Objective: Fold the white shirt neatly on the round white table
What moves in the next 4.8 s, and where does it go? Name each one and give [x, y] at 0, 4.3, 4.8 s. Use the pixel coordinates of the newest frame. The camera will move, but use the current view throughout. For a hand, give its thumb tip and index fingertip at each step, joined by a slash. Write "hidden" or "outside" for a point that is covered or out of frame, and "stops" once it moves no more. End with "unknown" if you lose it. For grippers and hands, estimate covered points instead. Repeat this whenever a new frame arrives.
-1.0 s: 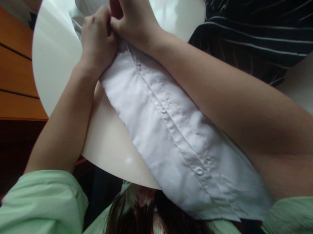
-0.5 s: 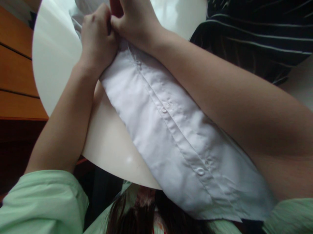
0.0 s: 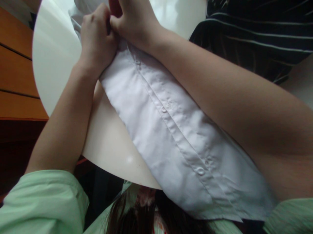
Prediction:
left hand: [116, 28]/[119, 27] [107, 32]/[113, 17] [108, 32]/[113, 18]

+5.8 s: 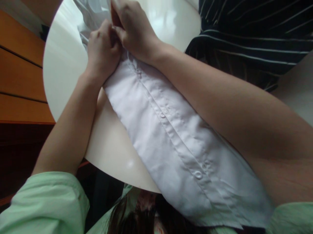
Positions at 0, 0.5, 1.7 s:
left hand: [122, 38]/[123, 36] [117, 43]/[123, 34] [122, 39]/[115, 42]
right hand: [122, 29]/[115, 12] [121, 31]/[117, 22] [122, 28]/[123, 21]

